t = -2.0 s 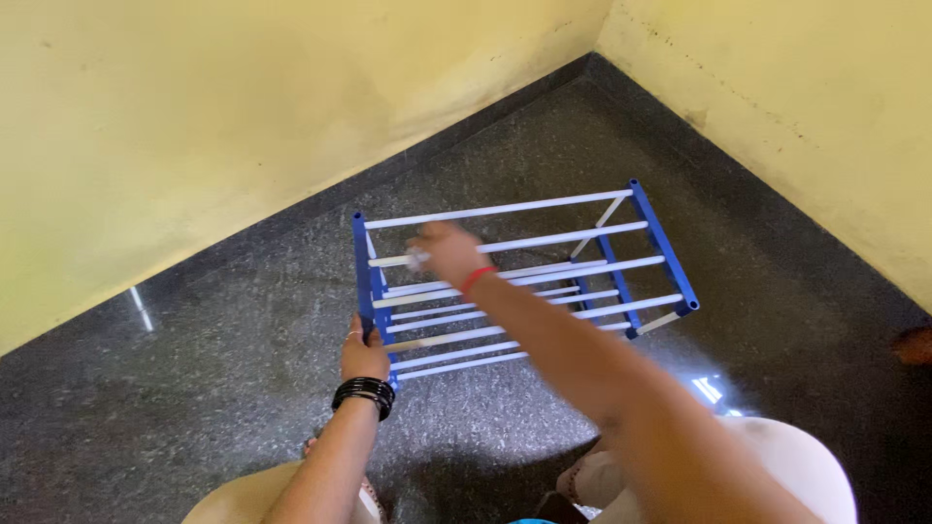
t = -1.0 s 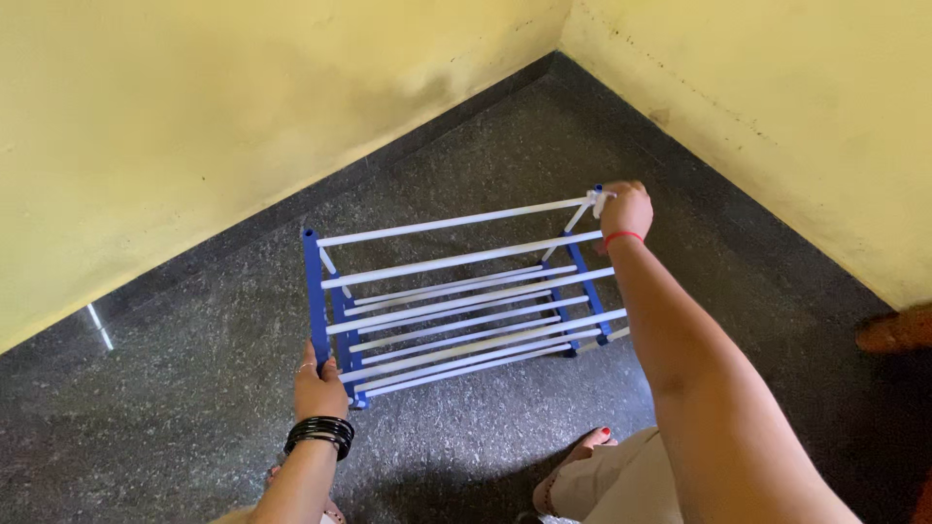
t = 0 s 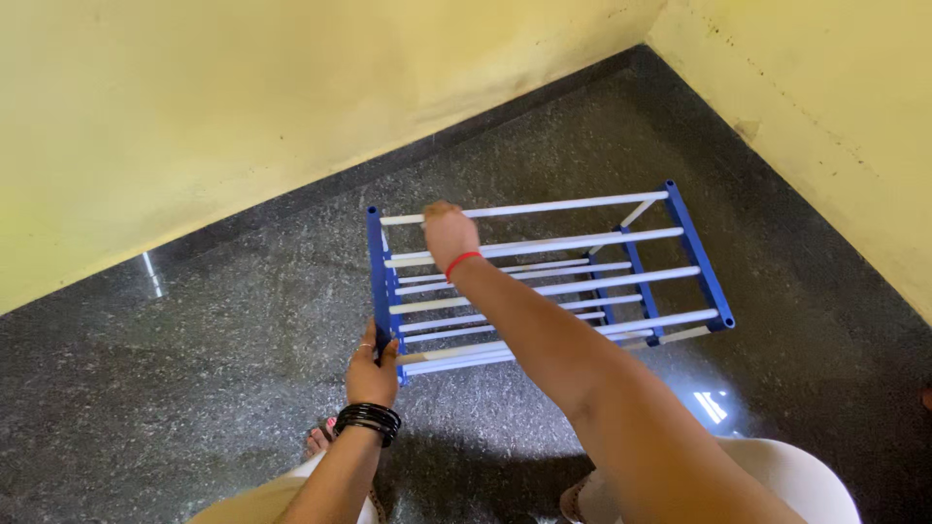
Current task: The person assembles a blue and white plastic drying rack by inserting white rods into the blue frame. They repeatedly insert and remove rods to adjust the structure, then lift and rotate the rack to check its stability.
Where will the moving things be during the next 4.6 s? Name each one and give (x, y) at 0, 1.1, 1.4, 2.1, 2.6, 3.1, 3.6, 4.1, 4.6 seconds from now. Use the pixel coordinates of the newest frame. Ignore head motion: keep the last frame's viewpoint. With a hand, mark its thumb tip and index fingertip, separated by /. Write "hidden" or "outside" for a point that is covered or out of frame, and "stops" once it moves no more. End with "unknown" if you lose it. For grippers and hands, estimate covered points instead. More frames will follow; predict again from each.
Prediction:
small white wiping cloth: hidden (399, 334) (472, 320) (533, 366) hidden hidden hidden hidden (489, 275)
left hand: (393, 343)/(371, 320) (371, 333)/(379, 318) (389, 334)/(372, 306) (381, 332)/(370, 321) (382, 344)/(372, 323) (390, 347)/(379, 325) (392, 345)/(380, 324) (387, 340)/(377, 320) (379, 353)/(366, 336)
right hand: (434, 221)/(432, 219) (411, 365)/(391, 339) (478, 358)/(464, 327) (542, 390)/(521, 378) (473, 350)/(464, 340) (454, 320)/(443, 309) (608, 316)/(609, 304) (478, 328)/(470, 302) (504, 293)/(491, 274)

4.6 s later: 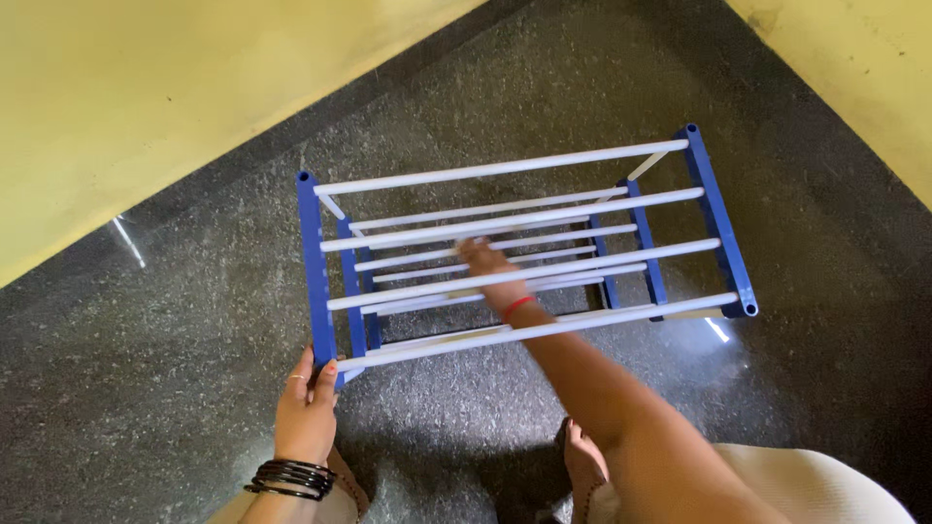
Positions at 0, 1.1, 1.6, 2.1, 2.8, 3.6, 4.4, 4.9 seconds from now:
blue and white plastic rack: (513, 259) (520, 257) (523, 247) (515, 251) (511, 256) (517, 282) (494, 314) (555, 196)
small white wiping cloth: (463, 247) (412, 212) (348, 284) hidden hidden (714, 326) (700, 338) (804, 400)
left hand: (331, 366)/(316, 343) (334, 375)/(320, 347) (340, 362)/(326, 339) (339, 340)/(325, 319) (331, 307)/(323, 289) (320, 305)/(297, 295) (276, 299)/(294, 321) (158, 341)/(209, 319)
right hand: (482, 266)/(466, 245) (411, 237)/(402, 211) (360, 313)/(347, 292) (437, 351)/(418, 328) (596, 351)/(589, 346) (716, 301)/(717, 294) (685, 312)/(685, 310) (770, 375)/(774, 345)

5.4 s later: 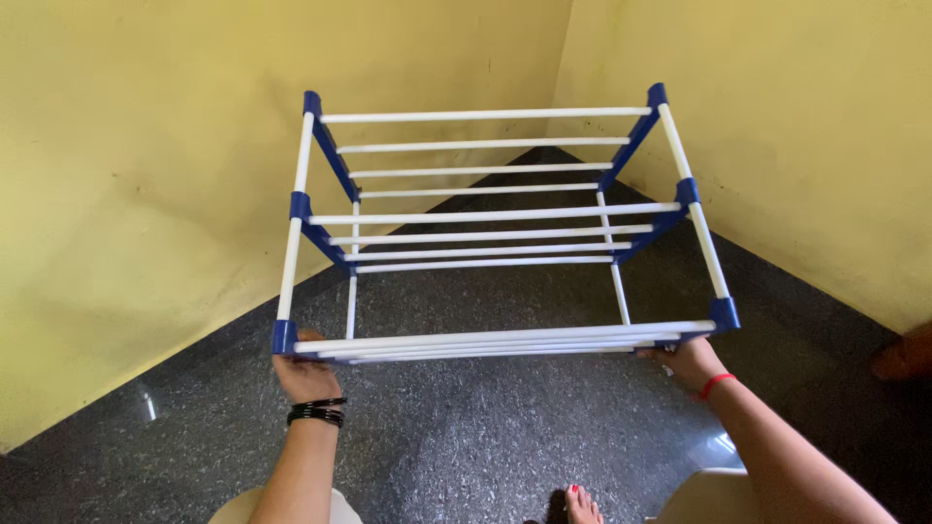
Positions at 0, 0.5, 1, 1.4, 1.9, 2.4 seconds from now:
blue and white plastic rack: (492, 233) (498, 233) (477, 250) (483, 316) (477, 311) (453, 255)
small white wiping cloth: (667, 368) (673, 376) (677, 361) (680, 348) (647, 310) (629, 279)
left hand: (274, 343)/(300, 340) (279, 337)/(308, 341) (275, 332)/(301, 328) (303, 317)/(329, 314) (321, 345)/(334, 354) (294, 320)/(299, 314)
right hand: (644, 357)/(652, 347) (647, 363)/(658, 352) (645, 355)/(648, 342) (661, 325)/(660, 309) (625, 294)/(627, 278) (607, 254)/(610, 238)

